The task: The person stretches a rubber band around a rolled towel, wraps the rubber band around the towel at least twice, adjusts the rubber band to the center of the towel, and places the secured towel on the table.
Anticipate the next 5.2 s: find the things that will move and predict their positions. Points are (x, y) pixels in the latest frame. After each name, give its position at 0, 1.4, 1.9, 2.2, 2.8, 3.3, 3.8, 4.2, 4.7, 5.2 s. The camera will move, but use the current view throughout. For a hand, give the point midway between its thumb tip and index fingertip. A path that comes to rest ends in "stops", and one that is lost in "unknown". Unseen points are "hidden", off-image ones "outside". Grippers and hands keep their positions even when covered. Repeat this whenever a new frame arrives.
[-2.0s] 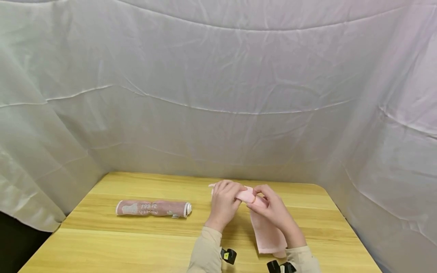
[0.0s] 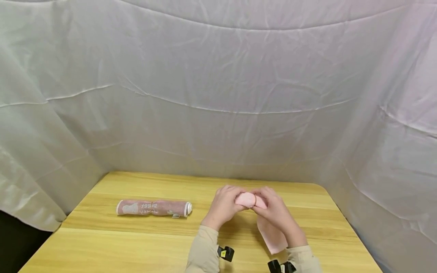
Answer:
left hand: (249, 199) (244, 192) (241, 192) (248, 193) (248, 200) (242, 191) (244, 190) (252, 197) (250, 201) (248, 197)

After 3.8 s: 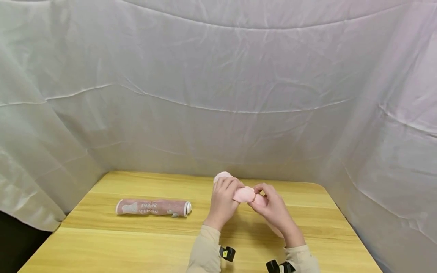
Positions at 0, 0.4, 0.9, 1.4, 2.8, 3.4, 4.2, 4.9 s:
light pink towel: (251, 197) (251, 197) (250, 199) (252, 200) (250, 199) (249, 198) (242, 189) (238, 185)
orange rubber band: (255, 196) (257, 194) (255, 199) (256, 200) (253, 200) (251, 198) (242, 188) (240, 185)
left hand: (244, 190) (251, 197) (250, 201) (248, 196) (242, 195) (240, 193) (233, 187) (220, 182)
right hand: (252, 199) (258, 198) (257, 199) (254, 200) (249, 201) (251, 200) (258, 192) (265, 189)

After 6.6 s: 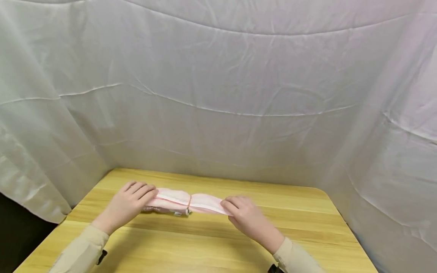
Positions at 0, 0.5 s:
light pink towel: (186, 201) (170, 206)
orange rubber band: (189, 202) (173, 207)
left hand: (155, 196) (139, 201)
right hand: (226, 208) (209, 211)

